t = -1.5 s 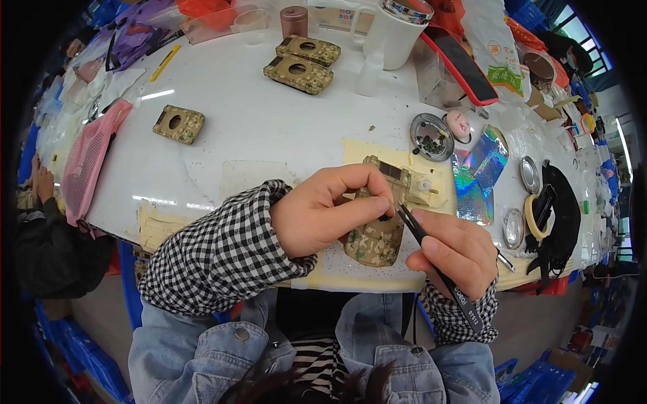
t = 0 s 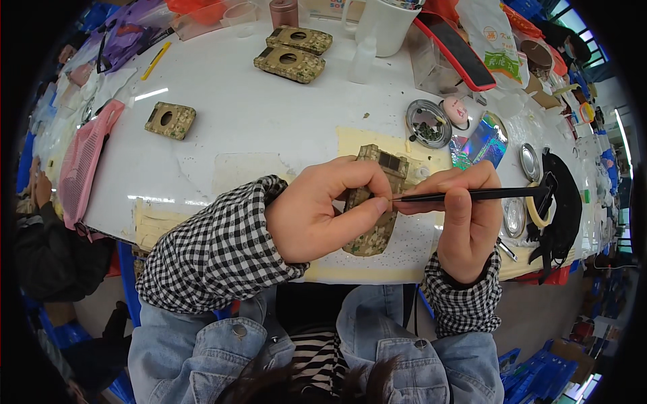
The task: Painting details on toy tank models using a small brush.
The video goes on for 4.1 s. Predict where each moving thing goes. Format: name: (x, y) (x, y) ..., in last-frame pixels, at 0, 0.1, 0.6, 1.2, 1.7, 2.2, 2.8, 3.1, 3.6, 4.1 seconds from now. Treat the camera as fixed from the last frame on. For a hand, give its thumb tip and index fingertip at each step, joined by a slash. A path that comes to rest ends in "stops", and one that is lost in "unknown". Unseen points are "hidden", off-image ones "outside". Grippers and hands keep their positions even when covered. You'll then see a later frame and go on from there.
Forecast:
camouflage toy tank hull: (373, 202) (373, 202) (375, 204) (374, 191) (373, 190) (373, 189) (374, 190) (373, 190) (366, 166) (359, 160)
black tweezers: hidden (470, 194) (478, 194) (465, 236) (461, 238) (465, 230) (462, 230) (461, 230) (491, 210) (490, 207)
left hand: (377, 209)/(379, 208) (377, 208)/(380, 207) (380, 192)/(388, 201) (371, 183)/(393, 168) (370, 181)/(392, 165) (370, 180)/(391, 165) (370, 180)/(391, 165) (370, 180)/(391, 165) (361, 143)/(382, 135) (360, 147)/(373, 128)

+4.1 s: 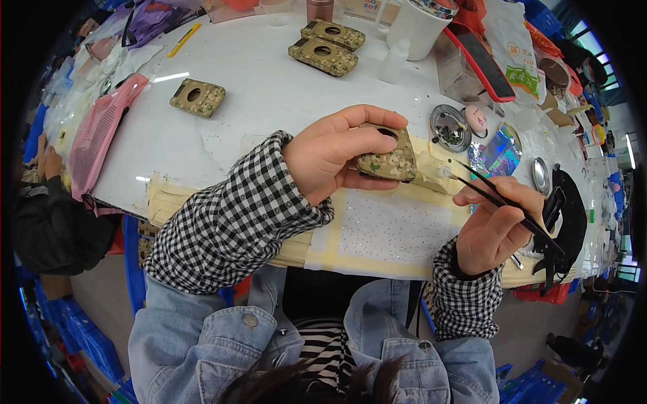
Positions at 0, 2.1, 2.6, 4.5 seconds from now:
camouflage toy tank hull: (388, 153) hidden (393, 171) hidden
black tweezers: (508, 206) (477, 205) (493, 202) (466, 222)
thin fine-tipped applicator stick: hidden (437, 179) (463, 172) (450, 176)
right hand: (516, 215)/(500, 187) (445, 182)/(450, 180) (478, 171)/(485, 170) (439, 224)/(442, 223)

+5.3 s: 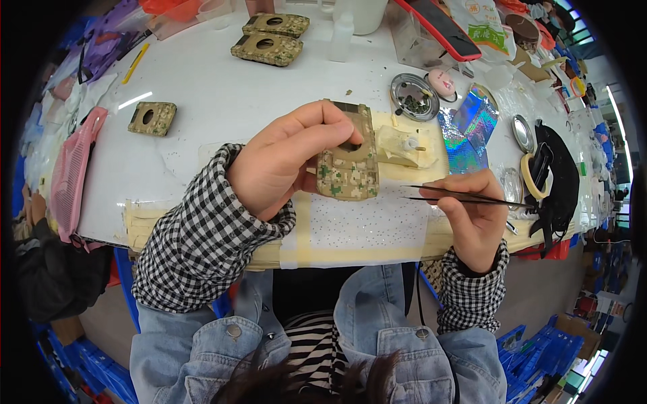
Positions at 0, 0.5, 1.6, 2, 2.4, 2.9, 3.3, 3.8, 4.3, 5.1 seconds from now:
camouflage toy tank hull: (348, 154) (357, 170) stops
black tweezers: (469, 198) (468, 173) (455, 143) (454, 143) (452, 142) (451, 142) (452, 142) (455, 146) stops
left hand: (345, 125)/(357, 139) (362, 162)/(369, 164) (362, 171)/(367, 170) (365, 172)/(368, 170) (361, 172)/(362, 170) (360, 175)/(358, 172) stops
right hand: (437, 200)/(449, 187) (417, 176)/(433, 155) (440, 133)/(435, 138) (439, 130)/(434, 135) (437, 129)/(431, 136) (438, 128)/(427, 137) (435, 132)/(430, 135) (436, 134)/(427, 141) unknown

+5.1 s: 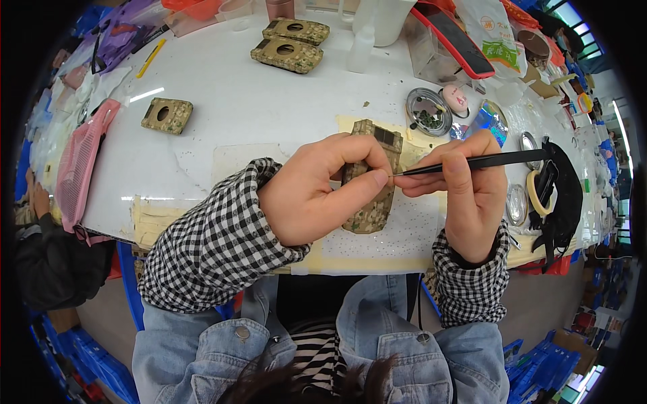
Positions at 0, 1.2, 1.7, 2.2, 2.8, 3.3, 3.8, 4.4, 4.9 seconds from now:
black tweezers: (471, 163) (469, 163) (468, 163) (479, 181) (474, 208) (472, 214) (468, 216) stops
right hand: (456, 152)/(449, 154) (454, 152)/(444, 155) (451, 151)/(441, 157) (467, 174)/(460, 169) (422, 210)/(440, 191) (413, 217)/(434, 196) (414, 220)/(436, 197) (412, 218)/(434, 197) (404, 220)/(428, 199)

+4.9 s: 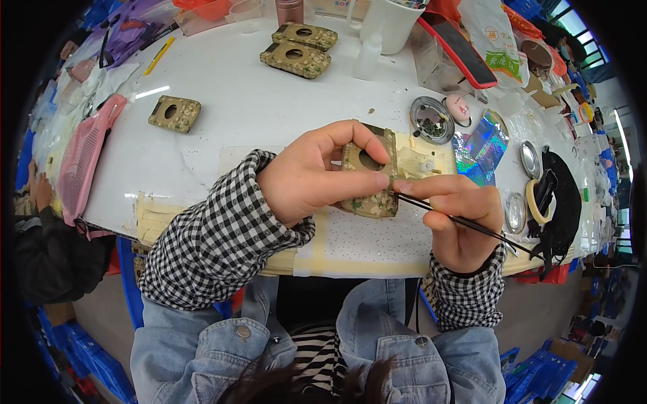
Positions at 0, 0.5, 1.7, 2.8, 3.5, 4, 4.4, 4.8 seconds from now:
camouflage toy tank hull: (370, 173) hidden (368, 172) (369, 173) (348, 140) (386, 97) (380, 133) (388, 146)
black tweezers: (465, 222) (467, 221) (462, 226) (469, 211) (507, 202) (466, 195) (462, 193) (517, 194)
thin fine-tipped applicator stick: hidden hidden hidden hidden (434, 174) (442, 168) (434, 169) (474, 162)
right hand: (407, 223)/(430, 205) (409, 223)/(435, 202) (401, 227)/(429, 202) (419, 210)/(437, 192) (492, 175)/(489, 171) (447, 177)/(455, 162) (440, 177)/(449, 164) (490, 166)/(489, 152)

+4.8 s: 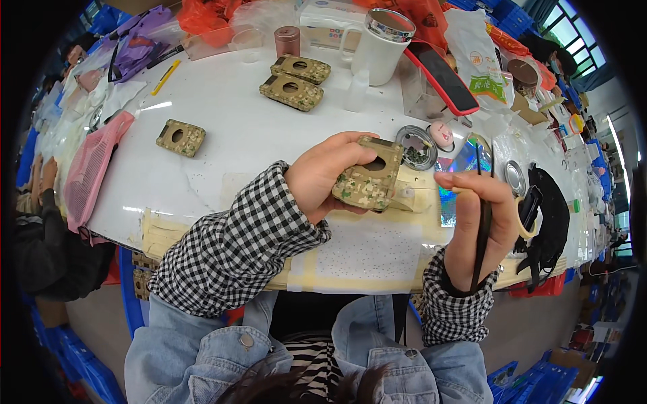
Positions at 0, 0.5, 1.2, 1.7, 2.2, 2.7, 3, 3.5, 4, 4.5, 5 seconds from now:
camouflage toy tank hull: (370, 175) (371, 180) (371, 180) (353, 140) (358, 132) (362, 140) (362, 140) (368, 138) (363, 141) stops
black tweezers: (483, 215) (455, 206) (466, 206) (438, 213) (405, 244) (398, 226) stops
thin fine-tipped applicator stick: (443, 189) (417, 184) (428, 184) (413, 189) (415, 194) stops
left hand: (369, 150)/(375, 144) (370, 154)/(379, 151) (372, 152)/(379, 149) (343, 117)/(348, 106) (349, 118)/(340, 100) (350, 114)/(349, 104) (348, 115)/(351, 104) stops
right hand: (457, 191)/(456, 179) (431, 182)/(424, 173) (448, 179)/(438, 172) (423, 190)/(432, 180) (375, 248)/(374, 230) (369, 231)/(371, 229) stops

